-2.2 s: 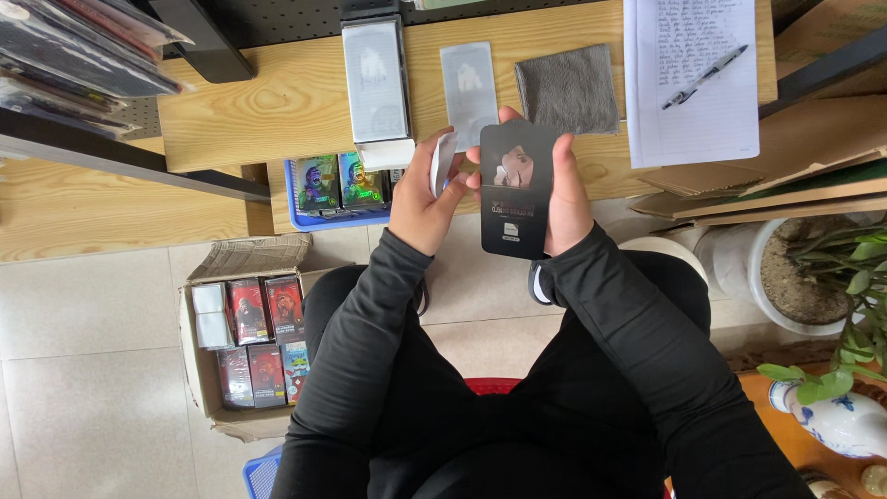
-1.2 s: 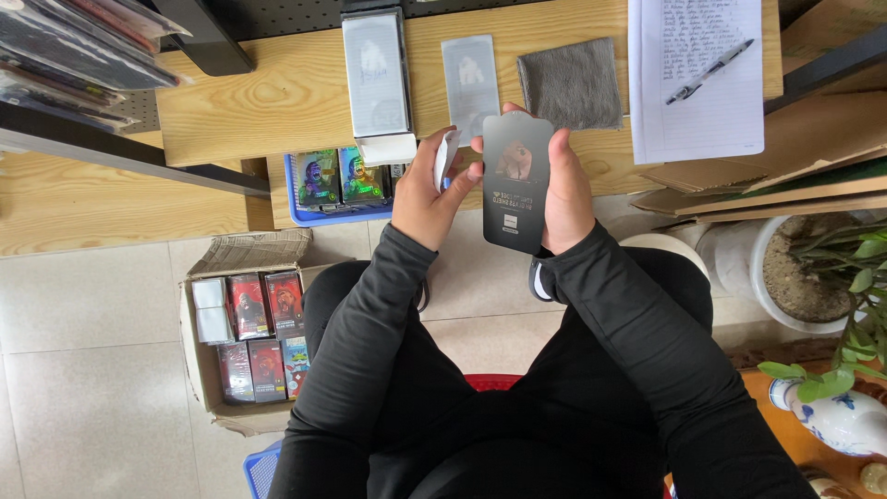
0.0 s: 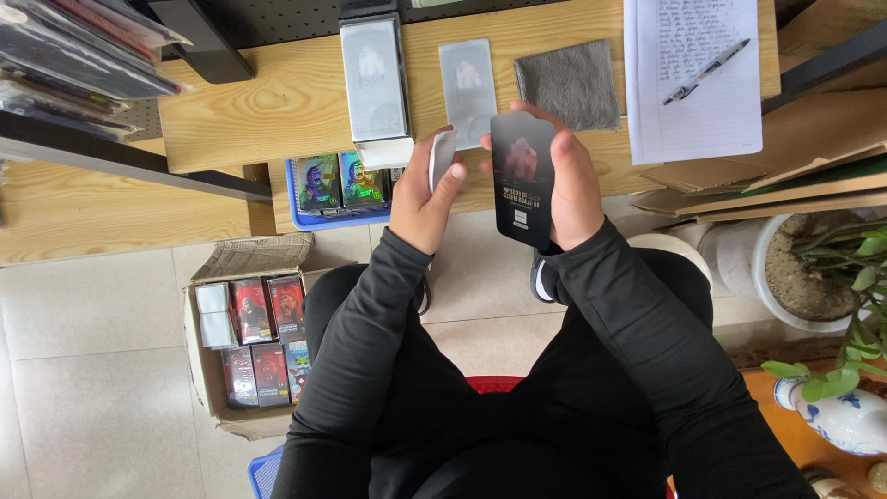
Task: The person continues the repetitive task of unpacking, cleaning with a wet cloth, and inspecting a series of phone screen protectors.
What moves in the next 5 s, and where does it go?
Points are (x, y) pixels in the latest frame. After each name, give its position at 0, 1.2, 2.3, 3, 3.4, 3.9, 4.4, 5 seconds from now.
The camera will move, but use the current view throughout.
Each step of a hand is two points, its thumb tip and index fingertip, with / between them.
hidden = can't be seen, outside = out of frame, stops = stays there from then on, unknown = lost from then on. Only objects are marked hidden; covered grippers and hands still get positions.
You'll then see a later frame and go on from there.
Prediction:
black glass screen protector: (523, 180) (445, 180) (504, 175) (526, 175) (581, 122) (558, 127) (548, 133) (466, 145)
translucent white sleeve: (441, 159) (463, 260) (479, 187) (482, 186) (477, 205) (459, 182) (466, 189) (456, 204)
left hand: (458, 165)/(446, 134) (403, 171)/(475, 156) (483, 180)/(500, 161) (488, 193)/(471, 195) (474, 176)/(463, 197) (468, 178)/(469, 174) (478, 182)/(480, 178) (459, 170)/(461, 177)
right hand: (560, 142)/(514, 115) (534, 168)/(537, 113) (516, 143)/(531, 98) (551, 144)/(539, 81) (654, 99)/(627, 68) (622, 101)/(603, 88) (593, 108)/(595, 90) (466, 177)/(474, 121)

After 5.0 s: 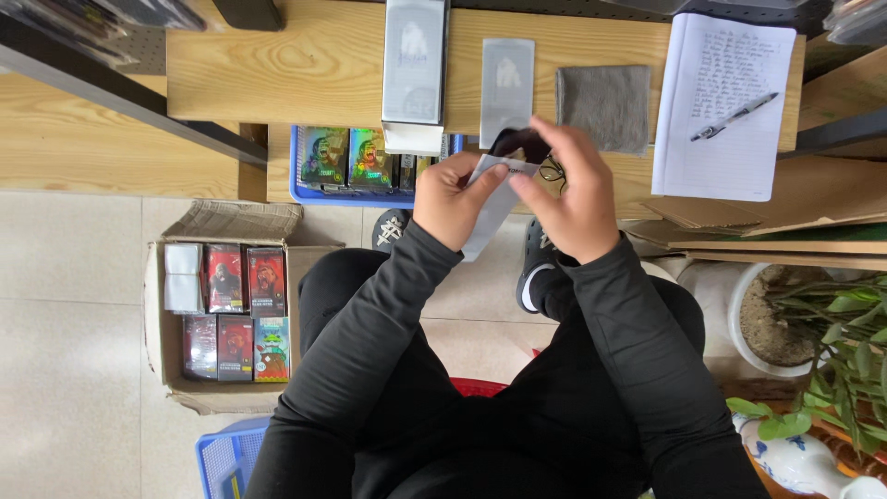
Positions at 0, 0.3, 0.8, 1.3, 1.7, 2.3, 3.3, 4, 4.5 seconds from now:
black glass screen protector: (516, 147) (501, 208) (513, 201) (483, 171) (496, 153) (523, 203) hidden hidden hidden
translucent white sleeve: (493, 205) (501, 208) (512, 201) (483, 171) (496, 153) (522, 203) (420, 57) stops
black glass screen protector: hidden hidden hidden hidden hidden hidden hidden (492, 113) (474, 174)
translucent white sleeve: (507, 89) (507, 89) (507, 89) (507, 89) (507, 89) (507, 89) (507, 89) (492, 113) (475, 173)
left hand: (499, 171)/(499, 178) (509, 164)/(508, 175) (532, 194)/(523, 185) (485, 150)/(480, 148) (449, 127)/(463, 132) (512, 199)/(495, 199) (417, 75)/(400, 63) (447, 112)/(438, 93) (430, 133)/(518, 152)
right hand: (514, 180)/(535, 125) (514, 192)/(530, 146) (535, 180)/(539, 148) (478, 224)/(479, 230) (471, 212)/(463, 229) (647, 115)/(604, 151) (527, 146)/(539, 162) (523, 181)/(521, 189) (484, 220)/(481, 233)

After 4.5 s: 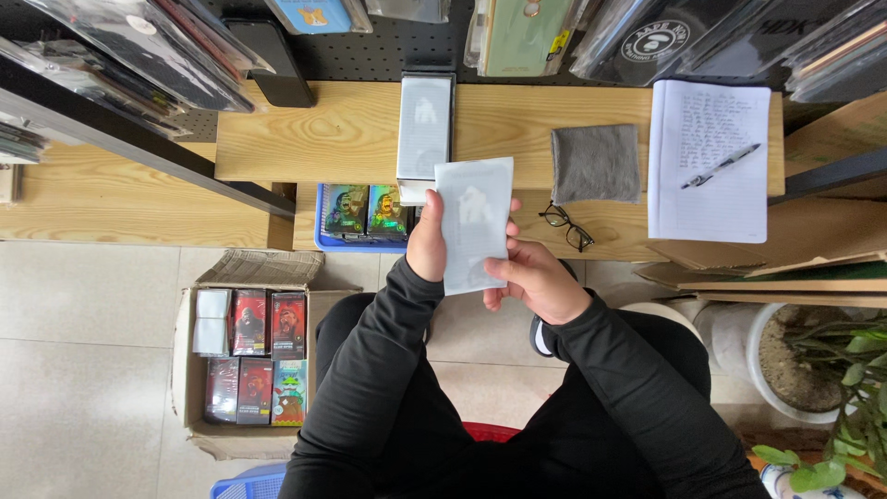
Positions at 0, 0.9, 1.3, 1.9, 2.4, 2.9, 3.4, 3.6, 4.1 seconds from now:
black glass screen protector: (474, 225) (549, 226) (593, 208) (534, 252) (498, 248) (448, 213) (490, 244) (505, 259) (464, 216)
translucent white sleeve: (474, 225) (530, 295) (552, 310) (522, 334) (488, 318) (434, 291) (469, 311) (472, 320) (432, 177)
left hand: (434, 192)/(512, 205) (492, 249)/(568, 275) (516, 272)/(590, 298) (493, 230)/(566, 252) (460, 217)/(525, 224) (401, 191)/(471, 185) (457, 198)/(524, 209) (482, 222)/(538, 259) (427, 189)/(493, 191)
right hand: (484, 265)/(483, 276) (581, 236)/(527, 191) (670, 171)/(604, 145) (587, 187)/(538, 183) (529, 249)/(519, 183) (455, 345)/(423, 291) (506, 296)/(470, 242) (541, 261)/(510, 203) (457, 358)/(425, 305)

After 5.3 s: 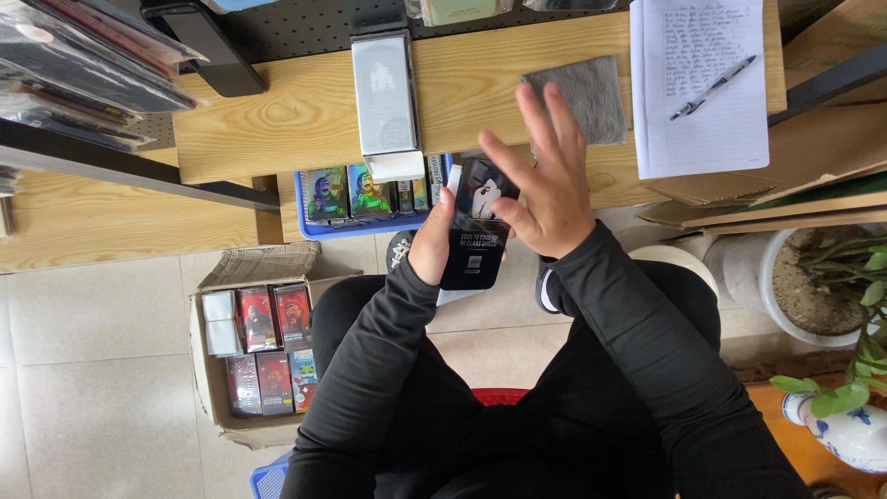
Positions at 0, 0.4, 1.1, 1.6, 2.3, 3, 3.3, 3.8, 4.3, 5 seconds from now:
black glass screen protector: (478, 225) (472, 217) (465, 200) (409, 179) (397, 169) (399, 175) (413, 179) (485, 228) (495, 213) (534, 202)
translucent white sleeve: (450, 294) (450, 291) (459, 279) (432, 255) (417, 239) (409, 244) (410, 233) (467, 236) (468, 207) (431, 198)
left hand: (445, 194)/(509, 210) (444, 191)/(491, 183) (431, 192)/(476, 179) (359, 165)/(434, 142) (334, 156)/(400, 121) (327, 154)/(399, 122) (374, 165)/(375, 121) (486, 211)/(477, 149) (502, 215)/(467, 144) (445, 179)/(438, 152)
right hand: (498, 214)/(487, 140) (485, 217)/(469, 149) (494, 209)/(488, 128) (461, 255)/(442, 180) (452, 300)/(412, 246) (455, 301)/(424, 244) (461, 308)/(422, 252) (502, 237)/(467, 181) (504, 173)/(494, 137) (591, 148)/(512, 128)

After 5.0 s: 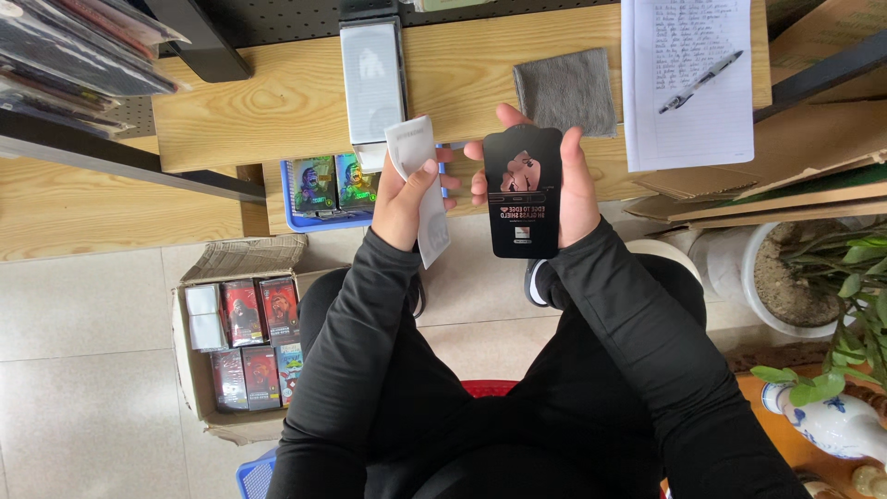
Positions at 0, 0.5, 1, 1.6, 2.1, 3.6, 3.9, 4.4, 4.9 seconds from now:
black glass screen protector: (524, 191) (521, 185) (524, 184) (522, 186) (524, 186) (533, 194) (537, 193) (548, 189) (543, 185)
translucent white sleeve: (420, 187) (431, 176) (432, 169) (430, 170) (430, 165) (464, 185) (466, 186) (471, 188) (475, 189)
left hand: (434, 168)/(427, 141) (453, 175)/(441, 141) (456, 177)/(439, 135) (453, 173)/(438, 134) (436, 165)/(435, 132) (473, 187)/(469, 185) (473, 189)/(473, 187) (471, 193)/(481, 184) (471, 198)/(471, 197)
right hand: (581, 137)/(502, 116) (569, 137)/(504, 113) (572, 130)/(509, 110) (570, 135)/(507, 116) (570, 140)/(510, 116) (561, 149)/(524, 110) (560, 139)/(524, 106) (571, 129)/(534, 104) (562, 125)/(531, 107)

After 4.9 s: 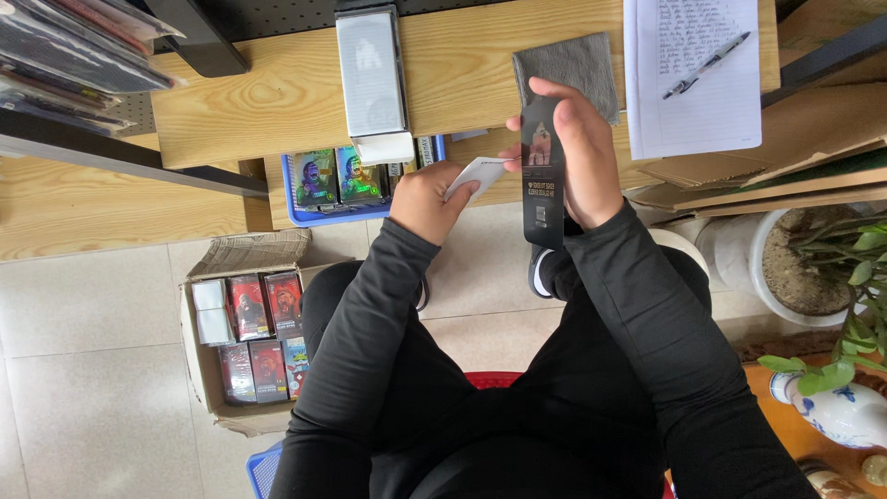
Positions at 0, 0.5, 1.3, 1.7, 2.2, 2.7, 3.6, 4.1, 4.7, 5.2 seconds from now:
black glass screen protector: (543, 173) (536, 179) (579, 134) (562, 127) (543, 137) (478, 144) (481, 200) (468, 198) (440, 153) (515, 175)
translucent white sleeve: (475, 179) (480, 211) (471, 193) (473, 179) (488, 175) (472, 205) (481, 200) (468, 198) (440, 153) (515, 175)
left hand: (472, 188)/(472, 187) (487, 186)/(481, 178) (474, 171)/(446, 199) (473, 181)/(470, 179) (483, 183)/(488, 172) (473, 173)/(473, 174) (496, 181)/(487, 173) (475, 166)/(465, 158) (380, 122)/(409, 125) (497, 184)/(479, 199)
right hand: (562, 110)/(531, 93) (555, 113)/(516, 102) (664, 83)/(609, 54) (652, 83)/(612, 71) (608, 94)/(601, 87) (485, 169)/(478, 115) (501, 166)/(498, 147) (483, 171)/(480, 144) (434, 229)/(432, 245) (539, 120)/(515, 148)

